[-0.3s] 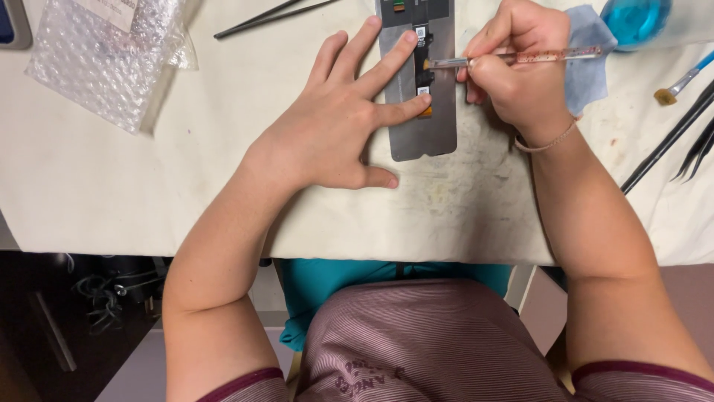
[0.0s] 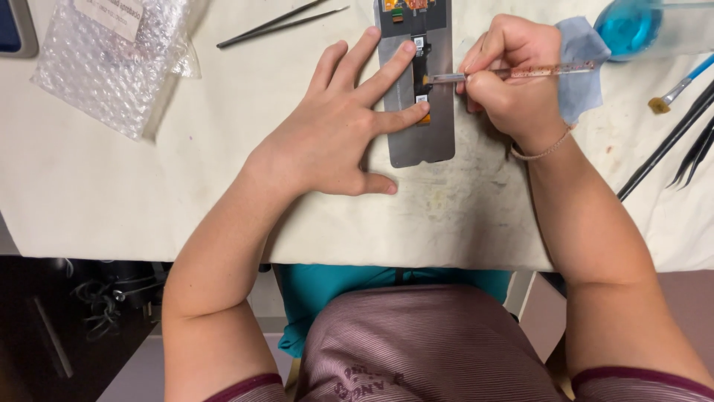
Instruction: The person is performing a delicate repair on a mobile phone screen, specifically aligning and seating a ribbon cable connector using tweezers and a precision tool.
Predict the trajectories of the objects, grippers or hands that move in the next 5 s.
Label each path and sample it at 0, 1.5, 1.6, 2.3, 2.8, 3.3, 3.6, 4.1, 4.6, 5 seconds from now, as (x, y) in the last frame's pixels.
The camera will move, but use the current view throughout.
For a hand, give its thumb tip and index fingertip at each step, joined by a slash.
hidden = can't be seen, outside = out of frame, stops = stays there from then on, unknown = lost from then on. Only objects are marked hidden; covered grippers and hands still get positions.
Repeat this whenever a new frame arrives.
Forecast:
small brush with clear pink glitter handle: (511, 73) (504, 83) (502, 81) (513, 79) (506, 101) (506, 101) (501, 103) (499, 110) (503, 112) (510, 104)
left hand: (393, 193)/(428, 107) (392, 193)/(428, 106) (392, 192)/(429, 106) (397, 201)/(430, 103) (393, 209)/(435, 115) (393, 219)/(435, 126) (383, 217)/(435, 130) (379, 212)/(434, 130) stops
right hand: (480, 78)/(480, 75) (471, 86)/(470, 85) (472, 85)/(472, 84) (482, 84)/(483, 83) (472, 99)/(476, 97) (471, 100)/(475, 99) (467, 101)/(471, 103) (463, 111)/(467, 112) (477, 117)/(476, 116) (481, 111)/(482, 108)

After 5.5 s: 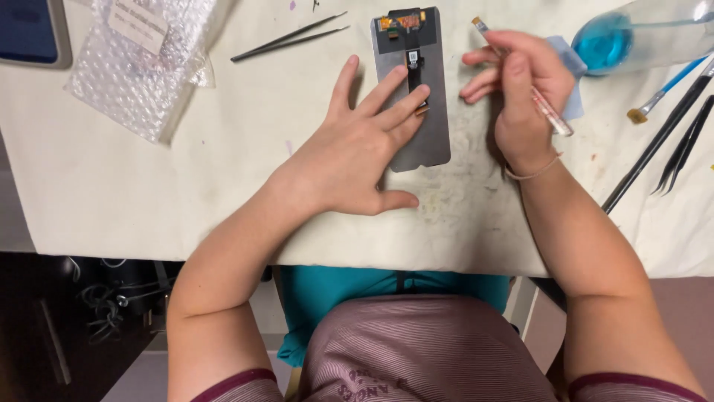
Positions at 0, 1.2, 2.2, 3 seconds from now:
phone screen panel with ribbon cable: (413, 88) (422, 135) stops
small brush with clear pink glitter handle: (523, 77) (542, 68) (469, 63) (471, 61)
left hand: (417, 207)/(423, 113) (400, 139)/(407, 61) (398, 133)/(414, 67) (401, 135)/(414, 68)
right hand: (507, 56)/(487, 40) (524, 49)/(511, 9) (437, 56)/(433, 57) (436, 59)/(434, 60)

